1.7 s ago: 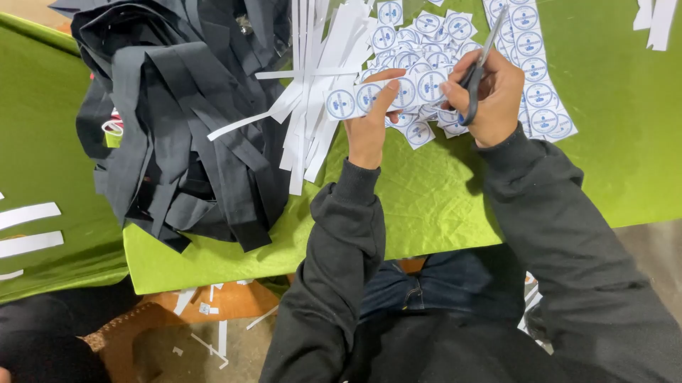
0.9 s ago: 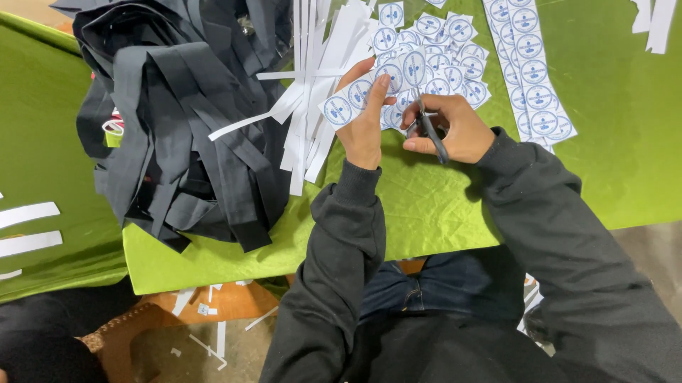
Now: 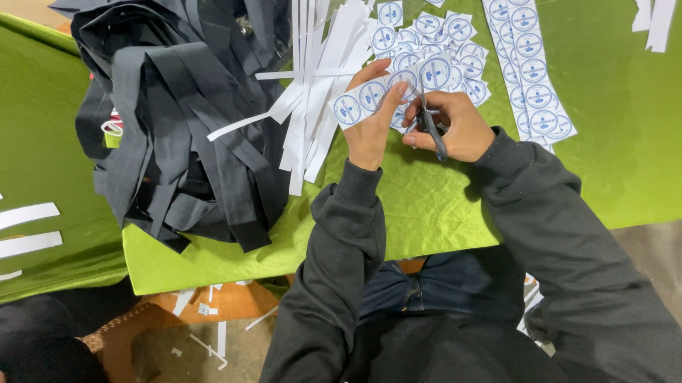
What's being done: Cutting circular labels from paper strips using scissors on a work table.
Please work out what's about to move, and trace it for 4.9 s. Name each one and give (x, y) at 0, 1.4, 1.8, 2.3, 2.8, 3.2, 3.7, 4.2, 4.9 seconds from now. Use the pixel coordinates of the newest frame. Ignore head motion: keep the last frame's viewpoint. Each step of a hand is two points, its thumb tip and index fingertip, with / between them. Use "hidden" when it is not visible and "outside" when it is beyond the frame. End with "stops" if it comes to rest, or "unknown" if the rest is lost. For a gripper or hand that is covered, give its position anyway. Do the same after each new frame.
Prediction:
black-handled scissors: (429, 119) (427, 114) (427, 113) (427, 113) (428, 112) (430, 112) (429, 114) (430, 112) (463, 76)
short paper strip of blue circular labels: (390, 90) (389, 92) (389, 91) (389, 91) (374, 96) stops
left hand: (402, 85)/(389, 63) (402, 85)/(390, 65) (401, 86)/(390, 65) (403, 85)/(391, 63) (403, 85)/(391, 63) (409, 82)/(405, 70) (409, 80)/(394, 71) (406, 84)/(396, 73) (405, 88)/(398, 75)
right hand: (403, 138)/(409, 122) (403, 140)/(418, 123) (403, 140)/(417, 124) (404, 141)/(419, 123) (404, 140)/(418, 122) (407, 144)/(414, 126) (407, 147)/(409, 128) (410, 143)/(411, 124) (442, 100)/(439, 82)

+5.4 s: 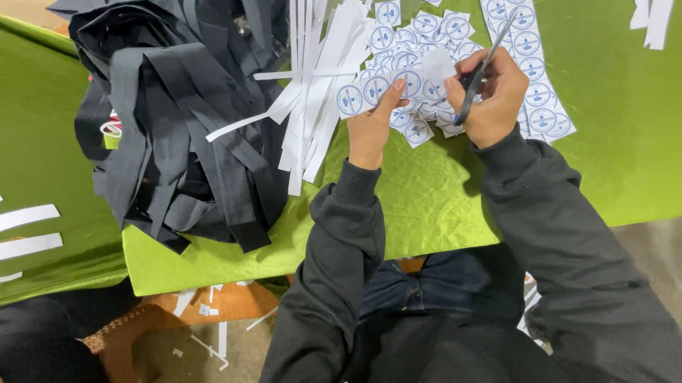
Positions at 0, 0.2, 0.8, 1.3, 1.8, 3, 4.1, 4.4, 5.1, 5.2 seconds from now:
black-handled scissors: (478, 71) (481, 77) (456, 89) (428, 115) (428, 116) (439, 99) (428, 115) stops
short paper strip of blue circular labels: (377, 91) (376, 91) (392, 75) (403, 78) (406, 81) (390, 87) (419, 72) stops
left hand: (403, 83)/(403, 89) (394, 80)/(395, 88) (387, 78)/(386, 97) (402, 83)/(394, 83) (406, 87)/(391, 75) (408, 89)/(396, 78) (395, 82)/(403, 89) (397, 82)/(406, 91) stops
right hand: (447, 78)/(465, 68) (455, 77)/(471, 73) (427, 106)/(435, 84) (401, 136)/(408, 108) (403, 134)/(408, 105) (412, 123)/(422, 107) (402, 137)/(409, 109) stops

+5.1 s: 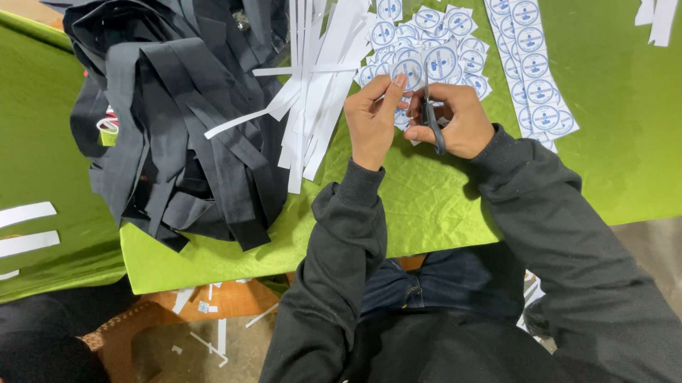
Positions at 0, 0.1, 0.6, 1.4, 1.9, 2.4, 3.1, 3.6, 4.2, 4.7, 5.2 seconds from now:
black-handled scissors: (429, 109) (429, 109) (430, 108) (458, 79) (534, 43) (551, 38) (563, 38) (563, 37) (563, 38) (551, 46) (508, 61)
short paper strip of blue circular labels: (423, 69) (423, 69) (415, 75) (416, 80) (431, 84) hidden hidden hidden hidden hidden hidden
long paper strip of blue circular labels: (519, 62) (519, 62) (519, 62) (519, 62) (519, 62) (519, 62) (519, 62) (528, 62) (526, 61) (480, 55) (413, 83)
left hand: (401, 78)/(410, 87) (400, 78)/(409, 88) (402, 79)/(408, 89) (414, 86)/(413, 90) (423, 93)/(413, 108) (400, 79)/(405, 82) (395, 76)/(402, 98) (397, 78)/(404, 99) (400, 79)/(403, 102) (448, 108)/(444, 87) (397, 93)/(406, 111)
right hand: (403, 134)/(411, 107) (402, 135)/(412, 108) (401, 134)/(413, 110) (426, 104)/(441, 84) (507, 50)/(545, 43) (524, 55)/(560, 41) (525, 53)/(565, 46) (520, 49)/(562, 43) (551, 53)/(559, 42) (502, 59)/(533, 45) (472, 78)/(487, 60)

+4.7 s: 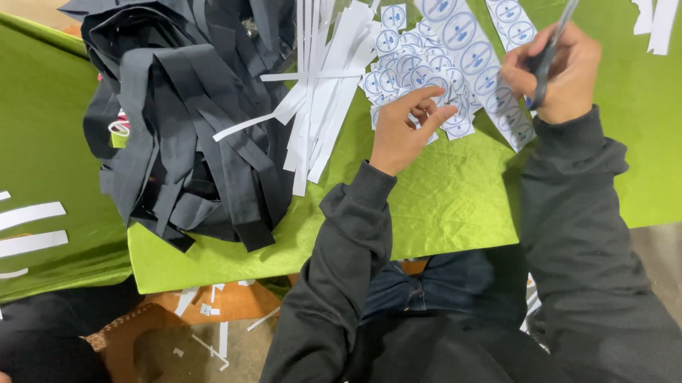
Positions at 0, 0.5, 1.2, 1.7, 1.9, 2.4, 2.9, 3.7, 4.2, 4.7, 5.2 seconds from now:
black-handled scissors: (549, 53) (507, 68) (461, 95) (436, 117) (440, 116) (442, 117) (442, 117) (443, 115) (440, 114) stops
long paper strip of blue circular labels: (478, 62) (413, 89) (358, 72) (344, 95) (358, 94) (362, 96) (363, 99) (363, 101) (361, 101) (360, 99) (343, 106)
left hand: (449, 113)/(445, 93) (399, 98)/(408, 116) (401, 89)/(399, 91) (400, 87)/(401, 89) (408, 95)/(406, 100) (421, 94)/(418, 99) (422, 94)/(418, 95) (421, 93)/(416, 88) (413, 97)/(399, 79) (419, 93)/(413, 90) (416, 94)/(409, 87)
right hand: (502, 66)/(532, 53) (472, 84)/(487, 67) (441, 117)/(433, 78) (412, 142)/(411, 110) (412, 141)/(417, 101) (412, 135)/(418, 105) (412, 135)/(418, 102) (412, 133)/(417, 104) (413, 136)/(420, 114) (410, 137)/(423, 117) (411, 135)/(425, 120)

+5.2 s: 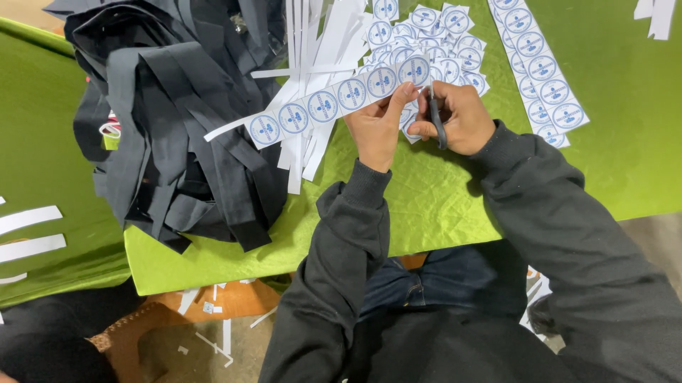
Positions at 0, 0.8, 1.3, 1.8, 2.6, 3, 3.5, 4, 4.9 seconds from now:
black-handled scissors: (435, 105) (438, 107) (428, 118) (428, 118) (425, 113) (425, 112) (471, 70) (431, 112) (428, 117)
long paper strip of blue circular labels: (338, 101) (335, 108) (356, 107) (361, 110) (360, 108) (358, 109) (364, 104) (357, 97) (376, 99)
left hand: (412, 87)/(405, 80) (377, 71)/(376, 74) (403, 81)/(397, 77) (409, 84)/(399, 75) (407, 81)/(392, 68) (404, 79)/(393, 70) (416, 89)/(407, 65) (391, 83)/(401, 90) (413, 85)/(395, 78)
right hand: (408, 130)/(422, 114) (408, 130)/(410, 100) (402, 144)/(405, 108) (402, 142)/(406, 106) (399, 143)/(411, 119) (401, 142)/(416, 124) (434, 91)/(448, 79) (402, 136)/(405, 97) (403, 138)/(408, 106)

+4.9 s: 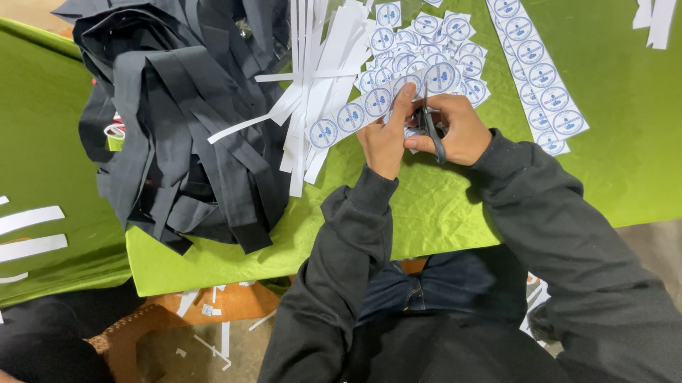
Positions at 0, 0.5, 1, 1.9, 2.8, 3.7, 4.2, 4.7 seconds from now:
long paper strip of blue circular labels: (378, 103) (378, 102) (376, 102) (362, 110) (367, 95) (387, 93) stops
left hand: (415, 89)/(397, 82) (415, 93)/(404, 90) (416, 88)/(392, 76) (414, 92)/(393, 78) (384, 89)/(388, 89) (401, 95)/(402, 104) (411, 97)/(399, 87) (414, 89)/(394, 74)
right hand: (405, 142)/(410, 110) (405, 142)/(409, 110) (402, 148)/(409, 121) (405, 140)/(419, 123) (407, 133)/(408, 107) (403, 145)/(408, 117) (403, 142)/(409, 116) (401, 145)/(414, 128)

